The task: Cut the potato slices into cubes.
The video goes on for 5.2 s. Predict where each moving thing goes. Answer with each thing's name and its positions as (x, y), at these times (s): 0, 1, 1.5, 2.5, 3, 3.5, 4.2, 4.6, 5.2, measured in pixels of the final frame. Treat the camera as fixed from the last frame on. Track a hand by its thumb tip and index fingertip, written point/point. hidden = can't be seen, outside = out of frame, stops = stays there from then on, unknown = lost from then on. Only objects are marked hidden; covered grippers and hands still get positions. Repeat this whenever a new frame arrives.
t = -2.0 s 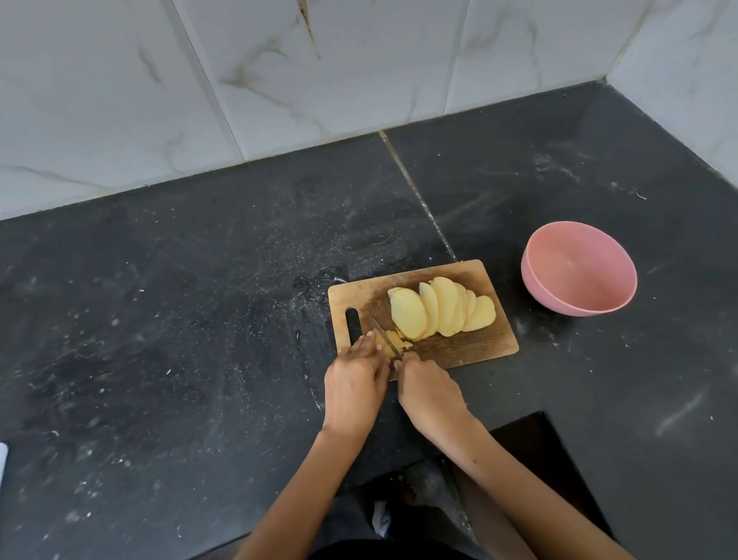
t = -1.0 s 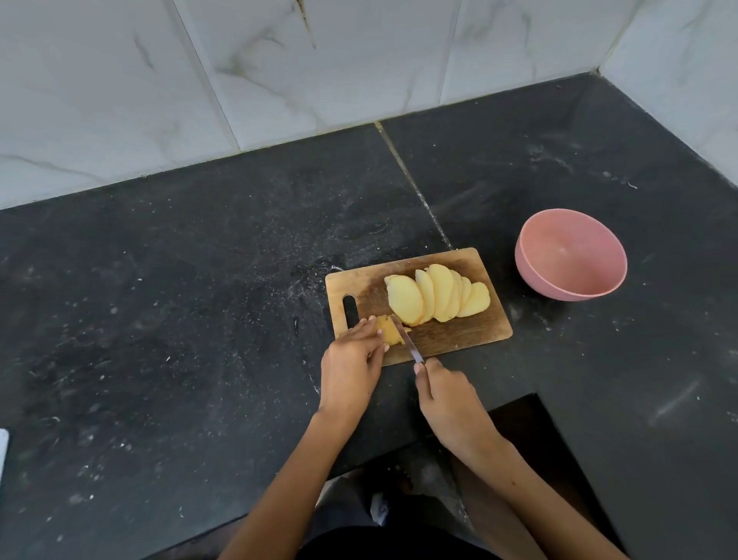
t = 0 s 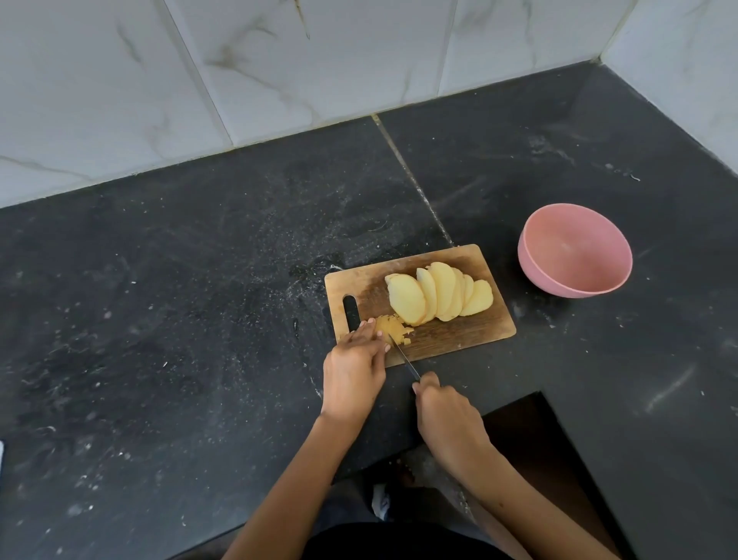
small knife with yellow handle: (411, 367) (383, 336) (416, 376) (384, 335) (415, 376) (392, 343) (385, 340) (406, 371) (391, 350)
left hand: (382, 345)/(384, 353) (373, 346)/(377, 345) (379, 354)/(379, 342) (374, 351)/(378, 342) (376, 351)/(380, 346) (379, 357)/(378, 340) (372, 360)/(377, 344) (374, 358)/(381, 348) (370, 355)/(370, 342)
right hand: (415, 379)/(420, 386) (398, 353)/(400, 345) (420, 386)/(426, 396) (398, 351)/(399, 350) (419, 390)/(427, 396) (396, 356)/(401, 362) (400, 361)/(399, 354) (414, 386)/(418, 391) (396, 364)/(400, 366)

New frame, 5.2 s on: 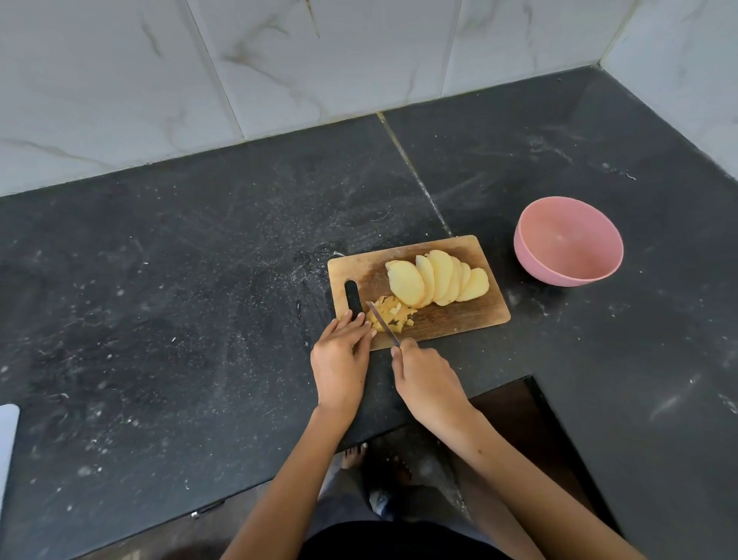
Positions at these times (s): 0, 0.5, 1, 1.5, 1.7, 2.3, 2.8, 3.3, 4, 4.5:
small knife with yellow handle: (389, 330) (382, 329) (383, 331) (407, 359) (427, 342) (405, 241) (439, 214) (427, 248) (389, 258) (420, 279)
large oval potato slice: (406, 283) (406, 283) (406, 283) (406, 283) (406, 283) (406, 281) (424, 279) (451, 271) (456, 267) (456, 267)
left hand: (369, 336)/(370, 323) (368, 340)/(374, 324) (371, 340)/(375, 328) (371, 336)/(375, 331) (373, 335)/(367, 308) (393, 331)/(390, 288) (415, 330)/(392, 279) (413, 326)/(394, 285) (392, 328)/(380, 291) (377, 321)/(372, 291)
right hand: (393, 342)/(397, 346) (394, 350)/(395, 345) (397, 351)/(397, 345) (416, 375)/(422, 379) (428, 355)/(438, 367) (403, 283)/(414, 258) (425, 266)/(440, 249) (428, 286)/(436, 257) (405, 275)/(408, 265) (403, 333)/(421, 306)

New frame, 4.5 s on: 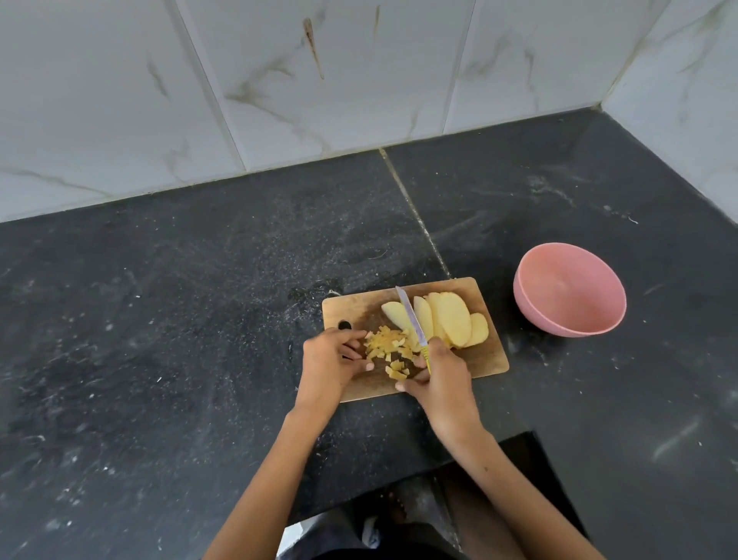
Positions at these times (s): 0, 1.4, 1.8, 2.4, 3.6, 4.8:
small knife with yellow handle: (416, 324) (463, 254) (465, 329) (449, 342) (433, 363) (437, 414)
bunch of dark yellow potato strips: (387, 348) (399, 318) (387, 328) stops
narrow potato slice: (424, 316) (419, 315) (419, 354) (409, 359) stops
curved narrow potato slice: (397, 315) (417, 286) (412, 301) stops
left hand: (370, 368)/(366, 335) (407, 340)/(408, 336) (391, 324)/(394, 312) (406, 387)/(407, 361) (371, 332)/(375, 330) (409, 384)/(404, 368)
right hand: (397, 381)/(417, 352) (420, 295)/(445, 287) (424, 354)/(446, 349) (436, 354)/(438, 358) (435, 378)/(435, 386) (435, 431)/(440, 440)

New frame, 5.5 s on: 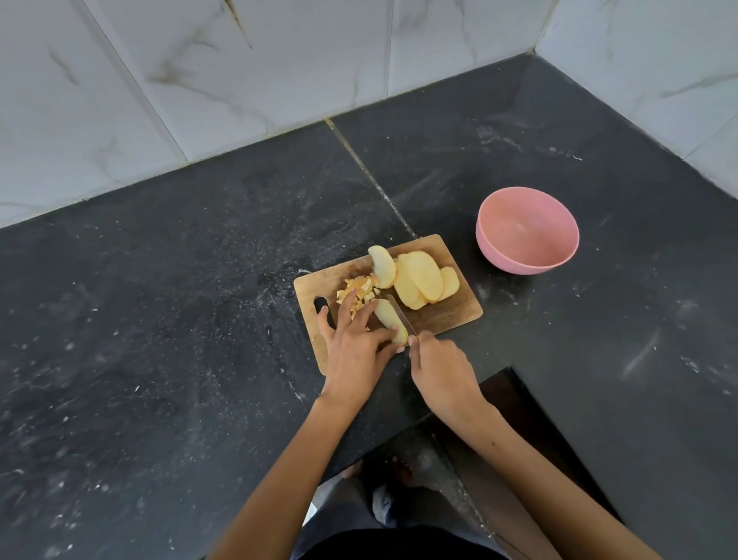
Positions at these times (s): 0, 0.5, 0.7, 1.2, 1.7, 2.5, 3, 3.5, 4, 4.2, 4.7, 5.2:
small knife with yellow handle: (407, 323) (402, 327) (420, 365) (429, 340) (394, 319) (413, 347) (425, 366) (446, 356) (453, 343) (442, 336) (438, 335) (422, 330)
left hand: (395, 347)/(391, 340) (392, 345)/(388, 341) (393, 347)/(389, 339) (395, 346)/(393, 339) (394, 342)/(394, 335) (395, 342)/(387, 321) (396, 339)/(388, 316) (386, 334)/(395, 314) (397, 326)/(397, 320) (403, 325)/(401, 316) (395, 317)/(386, 309) (396, 330)/(395, 328)
right hand: (408, 336)/(413, 346) (412, 354)/(414, 347) (424, 383)/(428, 383) (431, 355)/(433, 366) (398, 341)/(403, 338) (419, 358)/(423, 364) (436, 382)/(440, 383) (452, 372)/(455, 387) (460, 356)/(460, 365) (449, 352)/(449, 359) (445, 350)/(446, 361) (424, 341)/(428, 350)

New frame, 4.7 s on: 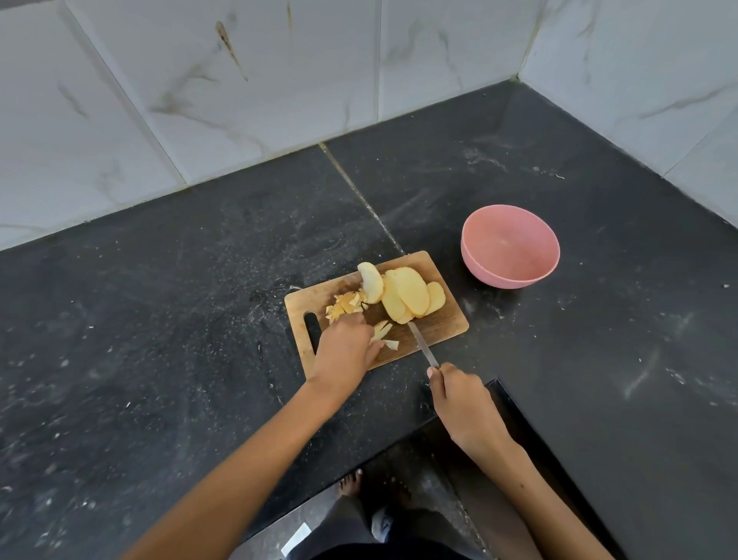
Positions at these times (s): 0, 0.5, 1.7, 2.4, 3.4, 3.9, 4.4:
small knife with yellow handle: (424, 349) (409, 344) (397, 345) (404, 351) (395, 353) (396, 364) (397, 361)
left hand: (382, 331)/(374, 324) (383, 344)/(383, 342) (378, 348)/(378, 345) (377, 350)/(376, 347) (374, 362)/(371, 358) (375, 356)/(373, 357) (373, 363)/(364, 351)
right hand: (430, 363)/(433, 374) (410, 355)/(415, 364) (399, 352)/(405, 356) (407, 361)/(414, 368) (399, 362)/(407, 369) (410, 382)/(412, 378) (403, 371)/(410, 378)

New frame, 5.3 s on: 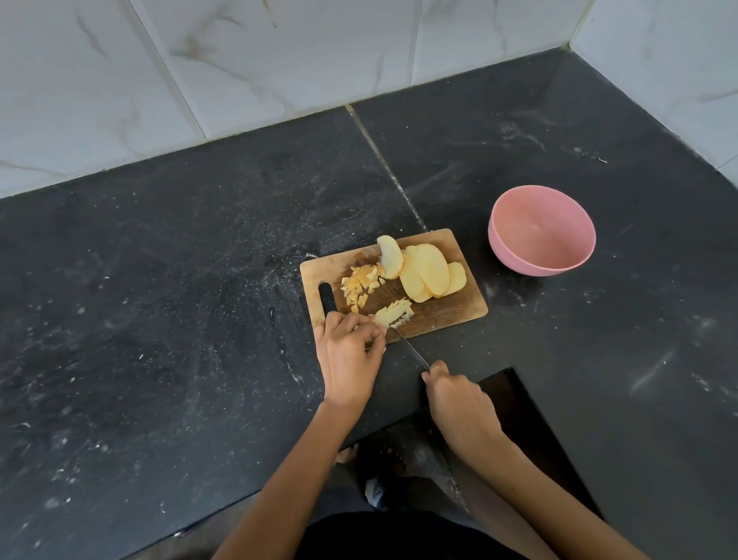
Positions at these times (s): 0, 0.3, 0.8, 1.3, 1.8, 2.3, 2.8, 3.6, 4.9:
small knife with yellow handle: (416, 353) (408, 339) (388, 323) (408, 350) (418, 334) (406, 329) (388, 332) (401, 341) (397, 350)
left hand: (379, 332)/(379, 339) (380, 328)/(370, 318) (372, 329)/(372, 328) (370, 323)/(369, 321) (383, 345)/(381, 349) (361, 315)/(364, 312) (366, 331)/(366, 332) (370, 344)/(368, 339) (363, 329)/(365, 325)
right hand: (425, 365)/(432, 372) (413, 350)/(417, 354) (397, 339)/(401, 339) (415, 363)/(423, 370) (421, 349)/(426, 359) (410, 343)/(414, 351) (395, 345)/(401, 345) (407, 354)/(411, 361) (406, 361)/(413, 363)

